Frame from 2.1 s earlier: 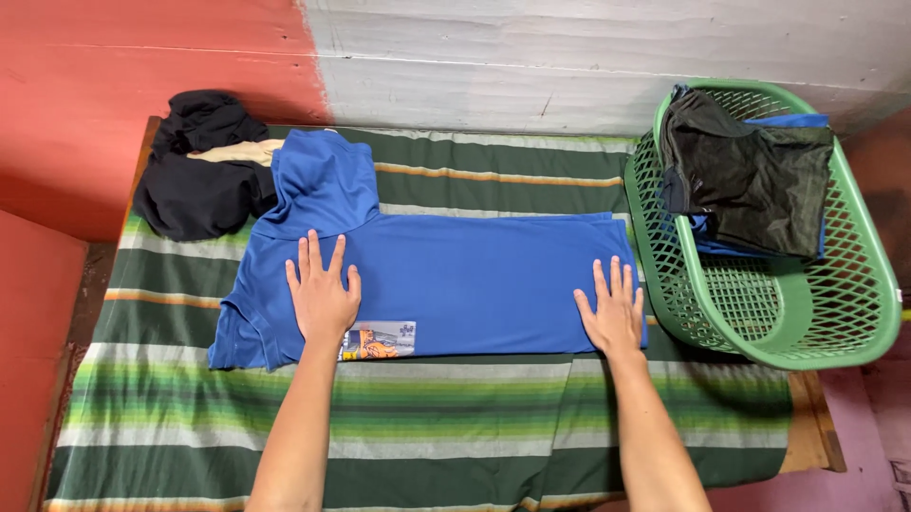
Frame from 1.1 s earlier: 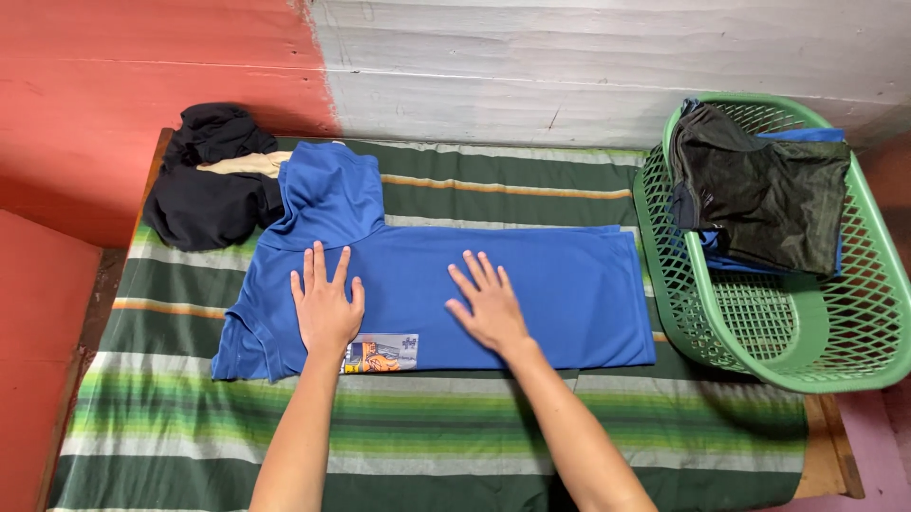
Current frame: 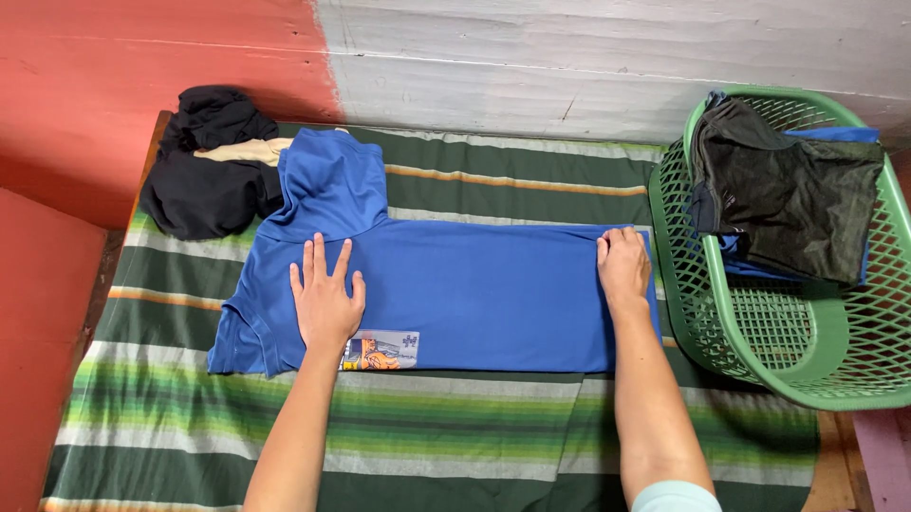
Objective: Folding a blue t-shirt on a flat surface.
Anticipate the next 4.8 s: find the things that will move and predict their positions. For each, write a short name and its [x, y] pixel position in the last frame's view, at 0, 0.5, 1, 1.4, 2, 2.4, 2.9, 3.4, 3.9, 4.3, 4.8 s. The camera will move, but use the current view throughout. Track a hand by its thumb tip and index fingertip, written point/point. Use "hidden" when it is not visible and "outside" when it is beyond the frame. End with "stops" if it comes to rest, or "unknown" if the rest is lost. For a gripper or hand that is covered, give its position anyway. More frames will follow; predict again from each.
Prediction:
left hand: [356, 274]/[346, 240] [356, 276]/[347, 242] [357, 277]/[348, 242] [354, 277]/[345, 243] [381, 297]/[362, 266] [381, 312]/[365, 275] [386, 316]/[364, 276] [366, 278]/[353, 235] [338, 271]/[306, 234] [302, 233]/[277, 208] [322, 254]/[309, 219]
right hand: [599, 239]/[606, 239] [553, 255]/[573, 222] [584, 250]/[614, 226] [495, 303]/[510, 262] [451, 329]/[465, 287] [548, 301]/[576, 269] [538, 300]/[555, 265] stops

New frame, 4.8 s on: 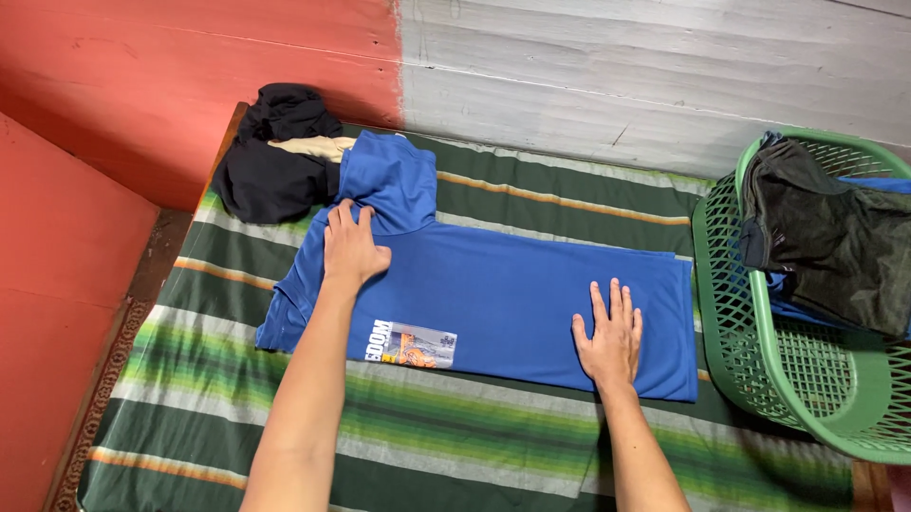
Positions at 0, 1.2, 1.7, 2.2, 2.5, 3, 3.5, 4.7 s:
left hand: [377, 247]/[369, 213] [414, 284]/[405, 243] [416, 319]/[410, 275] [419, 304]/[405, 265] [414, 307]/[401, 268] [457, 282]/[446, 248] stops
right hand: [575, 317]/[594, 283] [578, 317]/[596, 282] [582, 317]/[600, 283] [479, 327]/[490, 291] [571, 347]/[598, 310] [507, 329]/[522, 290] [535, 299]/[557, 263] [607, 269]/[644, 247]

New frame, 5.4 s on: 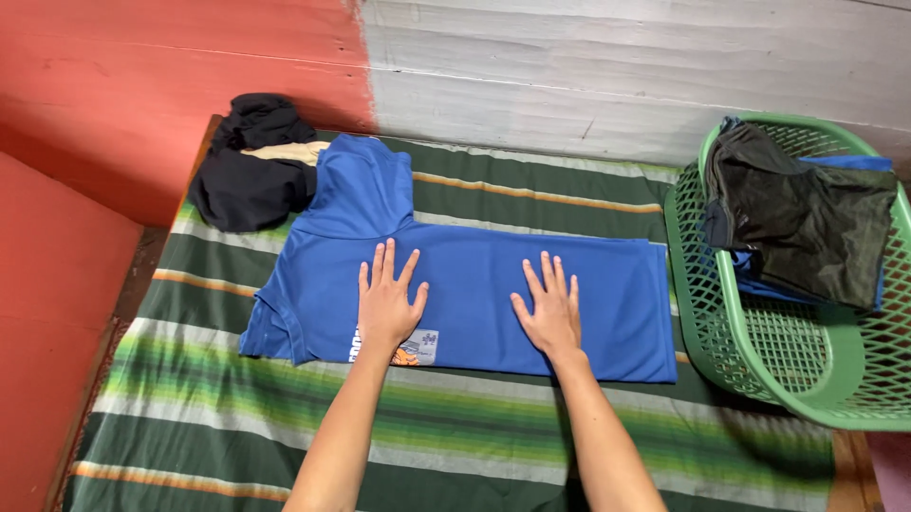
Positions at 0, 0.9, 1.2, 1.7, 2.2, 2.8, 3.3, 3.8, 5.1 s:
left hand: [423, 285]/[414, 249] [365, 249]/[326, 213] [382, 293]/[363, 252] [366, 322]/[344, 281] [404, 307]/[391, 270] [402, 308]/[390, 271] [401, 293]/[386, 268] [414, 271]/[401, 235] [416, 270]/[405, 235]
right hand: [513, 297]/[527, 261] [517, 298]/[527, 263] [517, 299]/[526, 262] [521, 302]/[531, 266] [454, 335]/[463, 293] [482, 323]/[496, 282] [548, 290]/[567, 260] [584, 270]/[607, 238] [586, 264]/[616, 238]

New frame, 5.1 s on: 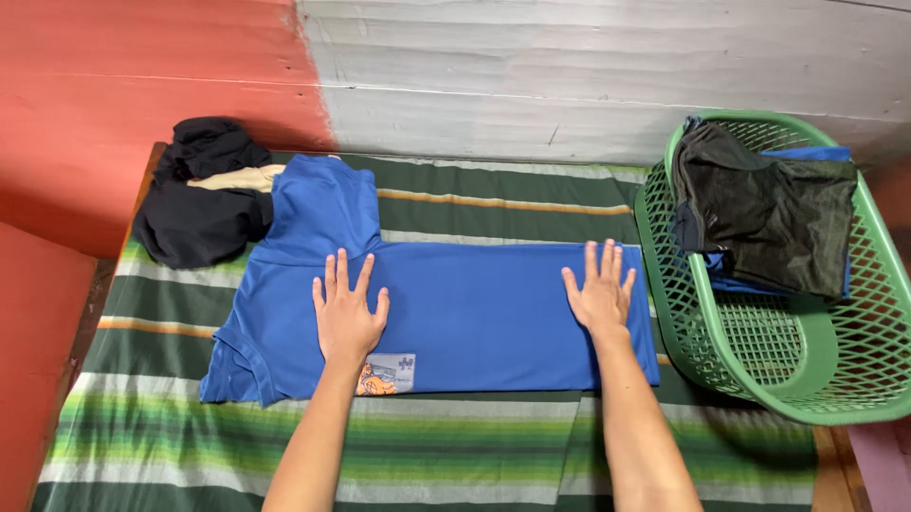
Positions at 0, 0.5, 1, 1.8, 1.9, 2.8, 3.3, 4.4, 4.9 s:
left hand: [384, 291]/[369, 255] [382, 292]/[370, 256] [381, 291]/[368, 255] [381, 292]/[368, 256] [380, 292]/[367, 257] [382, 294]/[368, 258] [380, 293]/[368, 257] [378, 265]/[342, 220] [349, 243]/[348, 210]
right hand: [559, 268]/[587, 239] [459, 288]/[466, 250] [440, 330]/[448, 285] [511, 348]/[526, 303] [572, 337]/[592, 300] [520, 273]/[546, 238] [540, 276]/[562, 245] [503, 303]/[507, 270] [503, 303]/[506, 270]

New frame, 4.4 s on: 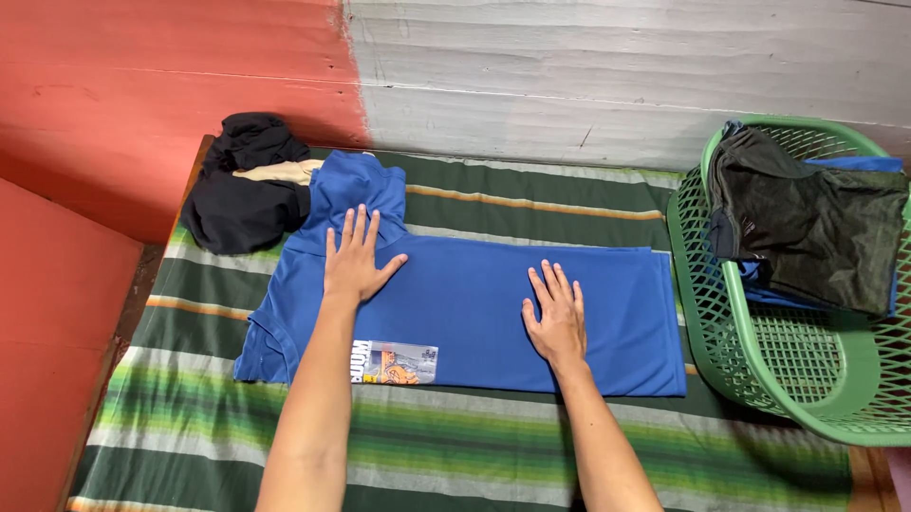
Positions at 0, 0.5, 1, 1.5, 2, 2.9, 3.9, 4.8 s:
left hand: [405, 257]/[373, 211] [379, 234]/[380, 202] [388, 239]/[396, 202] [392, 228]/[397, 197] [360, 226]/[343, 172] [395, 319]/[383, 281] [394, 320]/[382, 282] [424, 300]/[415, 267]
right hand: [526, 302]/[531, 270] [525, 303]/[531, 270] [523, 303]/[528, 271] [524, 305]/[528, 271] [525, 307]/[530, 273] [579, 350]/[606, 315] [468, 345]/[488, 300] [469, 310]/[473, 273]

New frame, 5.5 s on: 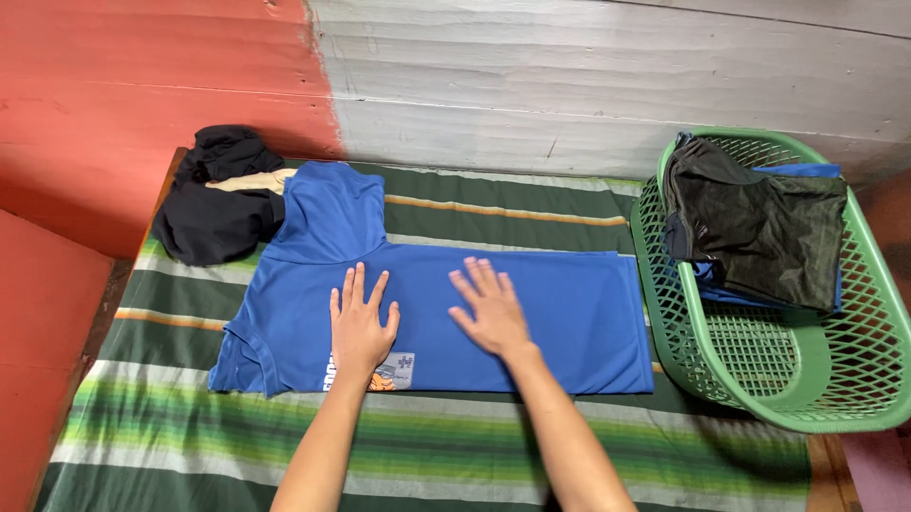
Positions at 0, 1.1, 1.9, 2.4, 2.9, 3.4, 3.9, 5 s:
right hand: [447, 311]/[451, 273] [467, 304]/[483, 267] [475, 343]/[491, 302] [447, 339]/[467, 297] [526, 330]/[550, 295] [564, 336]/[588, 305] [525, 336]/[543, 300] [475, 311]/[484, 275]

